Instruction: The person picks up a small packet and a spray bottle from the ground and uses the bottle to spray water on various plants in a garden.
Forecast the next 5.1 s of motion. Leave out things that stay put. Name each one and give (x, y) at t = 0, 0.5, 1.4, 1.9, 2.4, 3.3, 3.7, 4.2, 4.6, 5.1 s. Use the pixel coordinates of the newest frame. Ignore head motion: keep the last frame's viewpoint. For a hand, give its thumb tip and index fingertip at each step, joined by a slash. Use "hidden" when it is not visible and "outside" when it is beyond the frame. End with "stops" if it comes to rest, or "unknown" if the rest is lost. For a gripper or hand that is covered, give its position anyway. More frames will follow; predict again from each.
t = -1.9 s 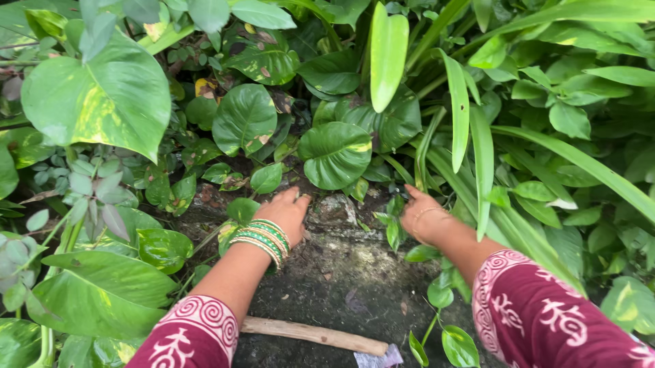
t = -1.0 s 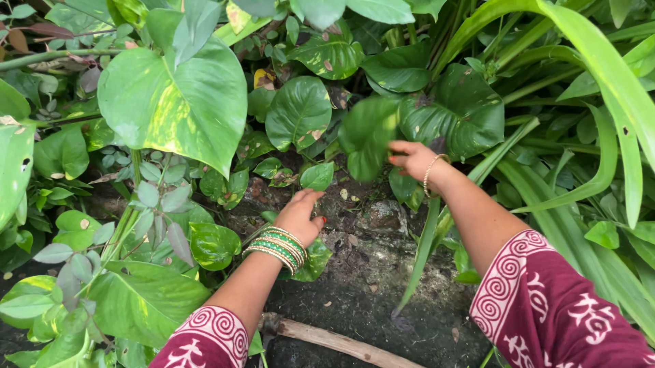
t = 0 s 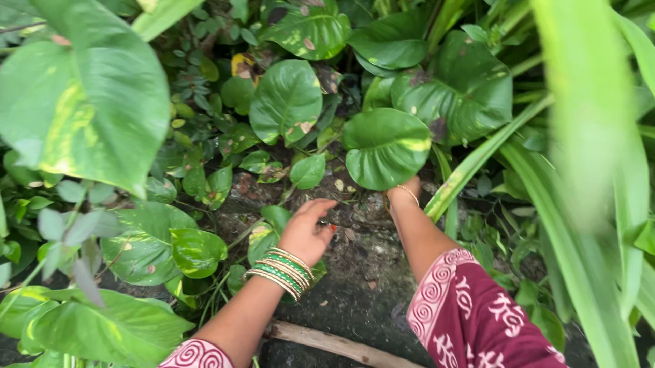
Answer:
bunch of plucked leaves and weed stems: hidden hidden hidden (343, 218) (319, 210) (308, 215) (314, 214) (310, 218) (311, 215) (335, 232)
left hand: (327, 230)/(334, 203) (325, 227)/(329, 202) (321, 227)/(324, 206) (328, 215)/(319, 197) (320, 217)/(322, 203) (307, 221)/(310, 212) (311, 220)/(315, 212) (309, 224)/(313, 217) (309, 218)/(312, 210) (329, 225)/(333, 226)
right hand: (391, 167)/(394, 169) (399, 204)/(399, 198) (420, 182)/(416, 175) (345, 210)/(347, 206) (322, 208)/(327, 210) (468, 193)/(469, 195) (404, 195)/(403, 198) (426, 181)/(433, 177) (396, 194)/(400, 196) (305, 303)/(310, 297)

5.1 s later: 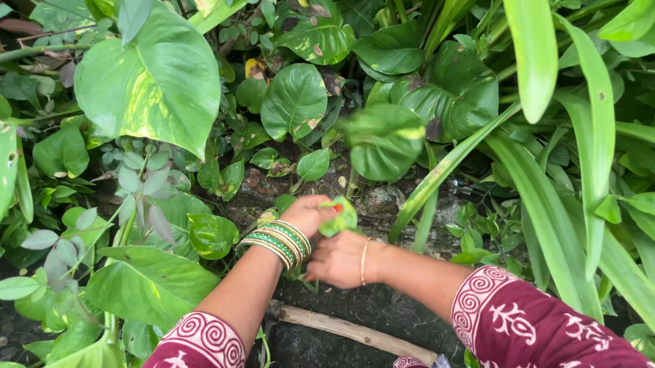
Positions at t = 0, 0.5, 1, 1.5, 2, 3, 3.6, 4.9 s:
bunch of plucked leaves and weed stems: (340, 215) (273, 186) (287, 182) (240, 143) hidden hidden hidden (45, 125)
left hand: (335, 208)/(339, 209) (269, 186)/(270, 189) (284, 183)/(285, 169) (231, 167)/(237, 130) unknown
right hand: (316, 275)/(320, 270) (330, 214)/(305, 205) (404, 161)/(406, 147) (280, 133)/(257, 64) unknown

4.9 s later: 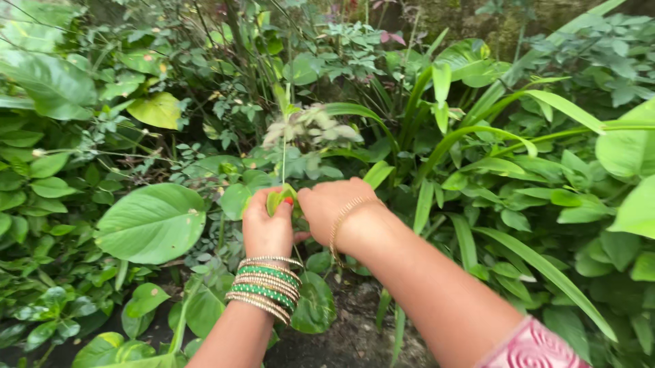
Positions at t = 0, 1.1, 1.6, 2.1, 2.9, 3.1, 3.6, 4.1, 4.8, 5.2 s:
bunch of plucked leaves and weed stems: (283, 194) (334, 222) (311, 228) hidden hidden hidden hidden hidden (355, 240) (305, 219)
left hand: (288, 201)/(288, 191) (331, 227)/(330, 219) (317, 233)/(315, 229) (317, 242)/(318, 244) (345, 250)/(350, 247) (346, 252)/(351, 249) (349, 252)/(355, 252) (347, 258)/(351, 258) (349, 242)/(354, 241) (304, 226)/(308, 228)
right hand: (313, 220)/(315, 210) (359, 224)/(353, 221) (381, 236)/(388, 209) (359, 260)/(356, 253) (356, 249)/(352, 250) (389, 245)/(385, 239) (401, 217)/(392, 213) (394, 220)/(387, 216) (367, 222)/(361, 222) (310, 224)/(309, 231)

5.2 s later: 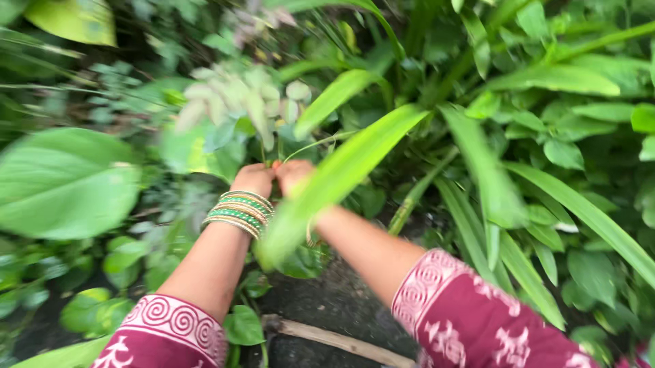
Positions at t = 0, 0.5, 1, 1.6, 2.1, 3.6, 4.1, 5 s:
bunch of plucked leaves and weed stems: (274, 158) (51, 207) outside outside hidden hidden hidden hidden
left hand: (273, 168)/(279, 170) (31, 222)/(66, 220) outside outside outside (231, 175)/(229, 162) (60, 190)/outside (132, 218)/(91, 204)
right hand: (281, 164)/(281, 172) (37, 282)/(72, 295) outside outside outside (293, 160)/(289, 154) (259, 166)/(255, 159) (122, 208)/(95, 198)

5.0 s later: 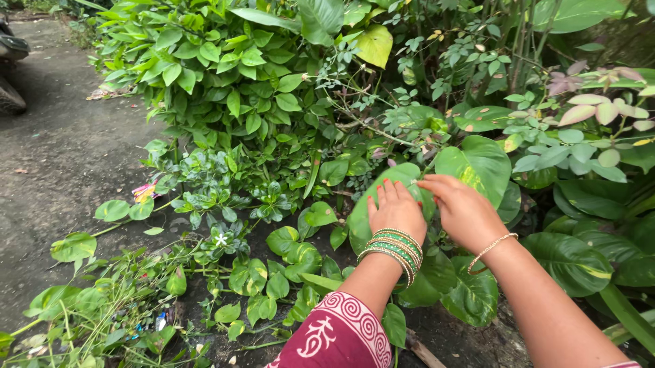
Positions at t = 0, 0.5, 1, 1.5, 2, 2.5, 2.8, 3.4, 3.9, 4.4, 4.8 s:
left hand: (416, 204)/(393, 181) (399, 182)/(378, 157) (407, 161)/(377, 139) (567, 219)/(570, 203) (630, 249)/(643, 233) (613, 257)/(609, 214) outside outside/(647, 227) outside outside outside
right hand: (438, 199)/(423, 184) (445, 199)/(429, 176) (500, 194)/(482, 163) (599, 216)/(588, 201) outside outside outside outside outside outside outside

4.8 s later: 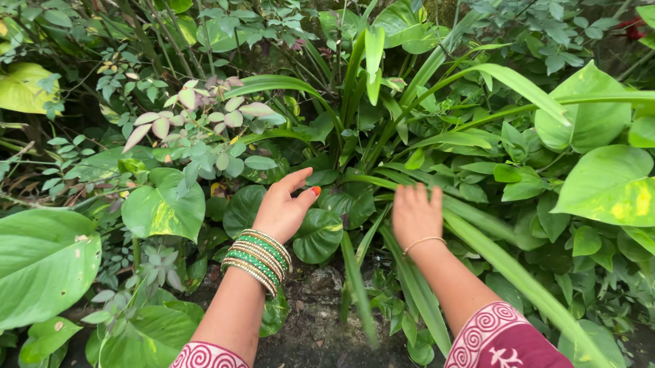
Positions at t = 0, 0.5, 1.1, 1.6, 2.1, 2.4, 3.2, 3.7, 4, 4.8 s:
thin green weed sprig: hidden hidden (359, 147) (324, 160) (254, 186) (140, 247) outside hidden hidden hidden
left hand: (315, 192)/(308, 170) (303, 186)/(301, 173) (285, 185)/(288, 174) (284, 176)/(290, 167) (245, 182)/(240, 169) (126, 252)/(139, 242) unknown
right hand: (403, 208)/(403, 186) (351, 153)/(351, 138) (358, 160)/(365, 156) (338, 179)/(338, 182) (250, 220)/(247, 230) (146, 311)/(143, 310) outside outside outside (221, 248)/(206, 219)

